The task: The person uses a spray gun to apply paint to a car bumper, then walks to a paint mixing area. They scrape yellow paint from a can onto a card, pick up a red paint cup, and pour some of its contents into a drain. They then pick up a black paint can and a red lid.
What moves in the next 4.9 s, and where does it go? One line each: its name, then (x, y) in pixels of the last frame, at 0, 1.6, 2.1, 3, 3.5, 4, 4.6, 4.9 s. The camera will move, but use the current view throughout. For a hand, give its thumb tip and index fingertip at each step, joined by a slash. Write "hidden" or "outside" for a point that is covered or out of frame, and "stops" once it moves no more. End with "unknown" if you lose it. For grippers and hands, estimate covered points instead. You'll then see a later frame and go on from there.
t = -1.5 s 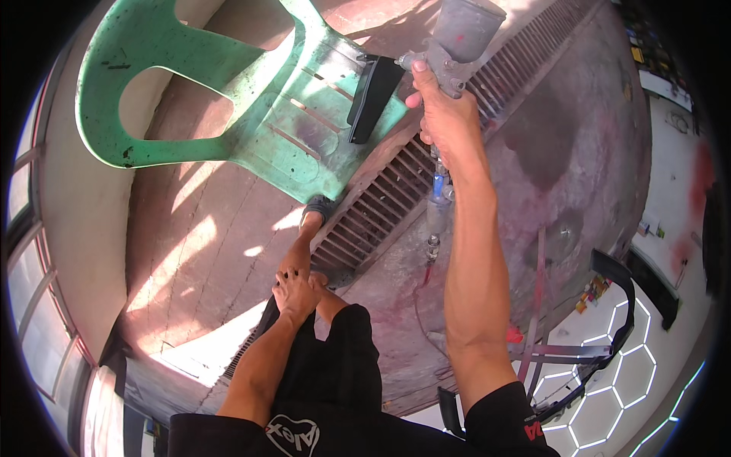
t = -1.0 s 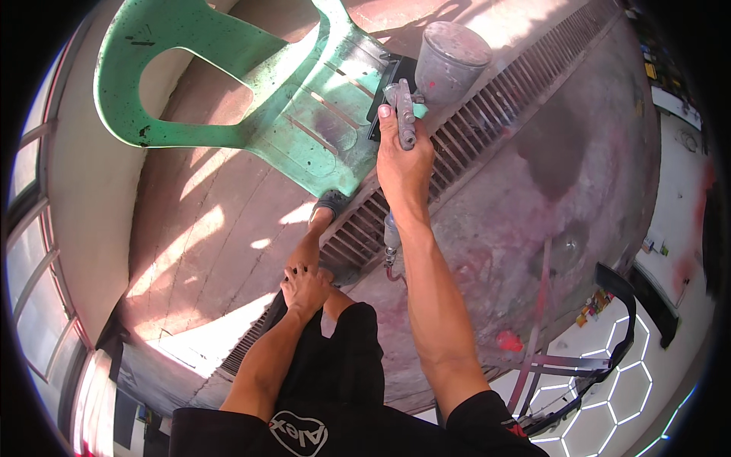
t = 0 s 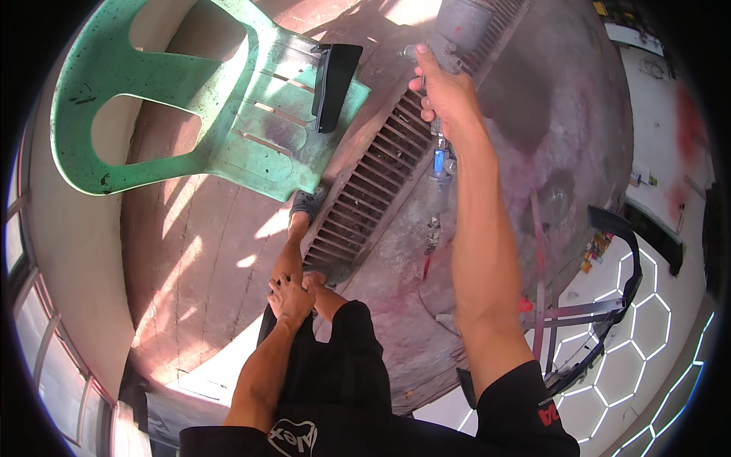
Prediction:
metal paint spray gun with cup: (448, 57) (428, 3) (428, 44) (475, 303) (365, 397) (312, 403) (388, 435) (400, 455)
left hand: (309, 285)/(294, 279) (400, 230)/(387, 234) (420, 230)/(406, 231) (331, 291)/(324, 281) (323, 301)/(318, 285) (342, 354)/(340, 337) (395, 350)/(396, 334) (425, 345)/(426, 329)
right hand: (418, 46)/(415, 74) (422, 6)/(426, 34) (423, 62)/(420, 73) (454, 317)/(447, 314) (351, 400)/(340, 396) (298, 408)/(294, 399) (382, 439)/(379, 431) (401, 456)/(396, 451)

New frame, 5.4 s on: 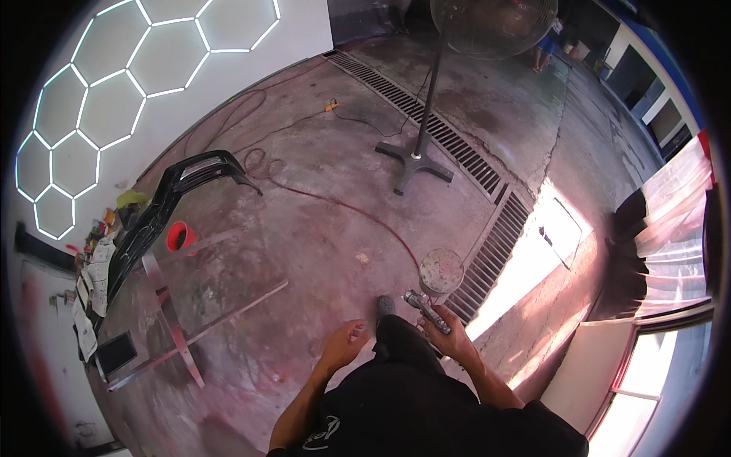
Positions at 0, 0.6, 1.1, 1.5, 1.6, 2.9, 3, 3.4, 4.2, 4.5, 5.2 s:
metal paint spray gun with cup: (432, 295) (374, 106) (287, 35) (233, 34) (226, 33) (84, 155) (80, 163) (65, 185) (73, 225) (72, 231) (78, 232)
left hand: (368, 335)/(363, 324) (381, 163)/(391, 162) (299, 67)/(305, 67) (254, 48)/(257, 48) (250, 47)/(251, 47) (106, 144)/(104, 146) (99, 152)/(97, 155) (80, 177)/(79, 179) (91, 208)/(90, 213) (101, 215)/(101, 221) (109, 212)/(110, 217)
right hand: (421, 321)/(424, 311) (367, 118)/(370, 131) (285, 37)/(290, 51) (237, 32)/(240, 43) (230, 32)/(233, 43) (88, 146)/(92, 156) (84, 154)/(87, 163) (67, 177)/(71, 186) (75, 216)/(80, 219) (74, 223)/(79, 226) (80, 221)/(84, 224)

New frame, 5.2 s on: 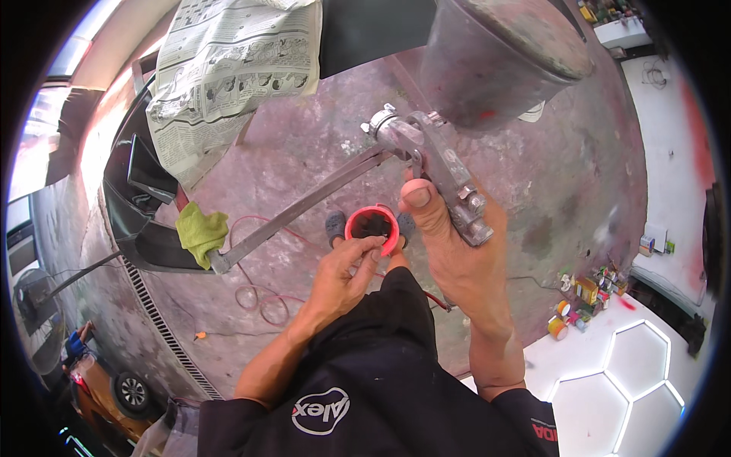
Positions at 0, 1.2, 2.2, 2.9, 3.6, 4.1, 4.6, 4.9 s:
metal paint spray gun with cup: (443, 131) (432, 123) (515, 132) (546, 115) (551, 103) (520, 90) (552, 84) (576, 82)
left hand: (376, 254)/(380, 241) (357, 261)/(361, 249) (364, 257)/(369, 245) (370, 252)/(373, 240) stops
right hand: (409, 182)/(412, 182) (375, 179)/(392, 181) (498, 146)/(471, 187) (524, 127)/(497, 154) (527, 118)/(504, 144) (492, 113)/(474, 143) (523, 101)/(505, 129) (548, 97)/(529, 130)

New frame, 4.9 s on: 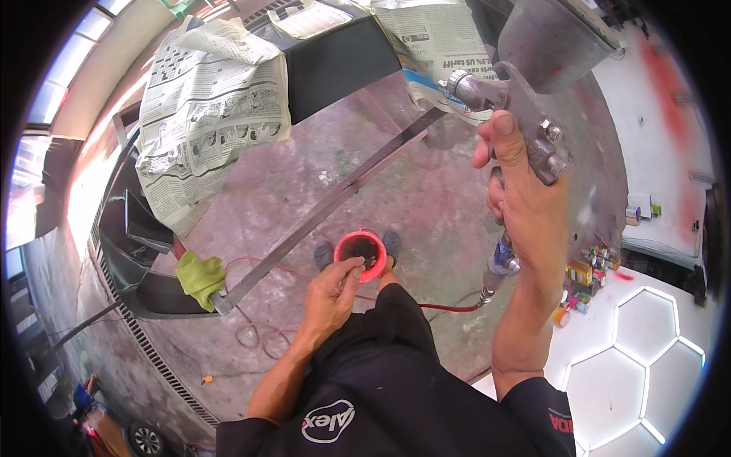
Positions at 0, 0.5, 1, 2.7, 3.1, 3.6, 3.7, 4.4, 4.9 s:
metal paint spray gun with cup: (516, 91) (427, 109) (516, 81) (517, 68) (523, 80) (514, 62) (509, 60) (437, 82) (405, 126)
right hand: (489, 114)/(481, 144) (404, 136)/(404, 162) (485, 101)/(478, 133) (503, 74)/(477, 106) (515, 83)/(490, 114) (506, 65)/(480, 100) (500, 60)/(473, 96) (409, 105)/(412, 133) (359, 189)/(382, 171)

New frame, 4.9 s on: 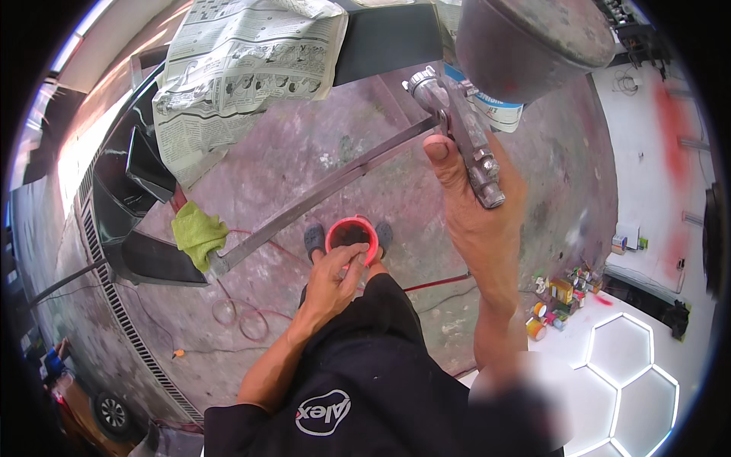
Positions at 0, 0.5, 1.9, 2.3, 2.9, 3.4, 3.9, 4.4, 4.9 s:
metal paint spray gun with cup: (473, 101) (527, 152) (456, 244) (425, 263) (420, 278) (428, 227) (422, 191) (406, 182) (405, 183)
left hand: (361, 257)/(363, 247) (355, 263)/(358, 254) (363, 306)/(355, 302) (374, 342)/(356, 334) (372, 342)/(346, 331) (393, 325)/(359, 326) (407, 294)/(387, 302) stops
right hand: (422, 147)/(438, 139) (496, 175)/(486, 173) (450, 265)/(452, 263) (427, 280)/(431, 267) (421, 294)/(424, 282) (434, 243)/(434, 234) (425, 202)/(427, 198) (410, 193)/(414, 190) (411, 192)/(416, 185)

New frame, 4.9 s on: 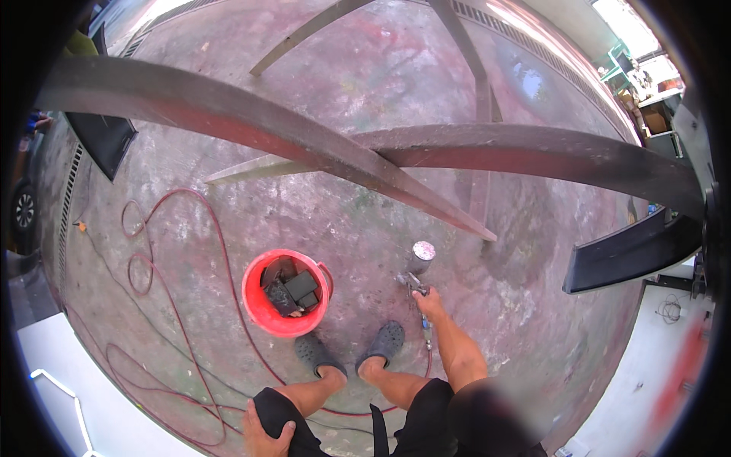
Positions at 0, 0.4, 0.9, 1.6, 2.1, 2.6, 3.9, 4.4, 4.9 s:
left hand: (291, 422)/(255, 403) (306, 436)/(276, 413) (452, 448)/(442, 435) (546, 429)/(537, 418) unknown
right hand: (415, 291)/(427, 287) (414, 351)/(418, 346) (432, 357)/(423, 355) (480, 324)/(470, 319) (487, 324)/(480, 318) (504, 341)/(495, 337) (512, 335)/(502, 334) stops

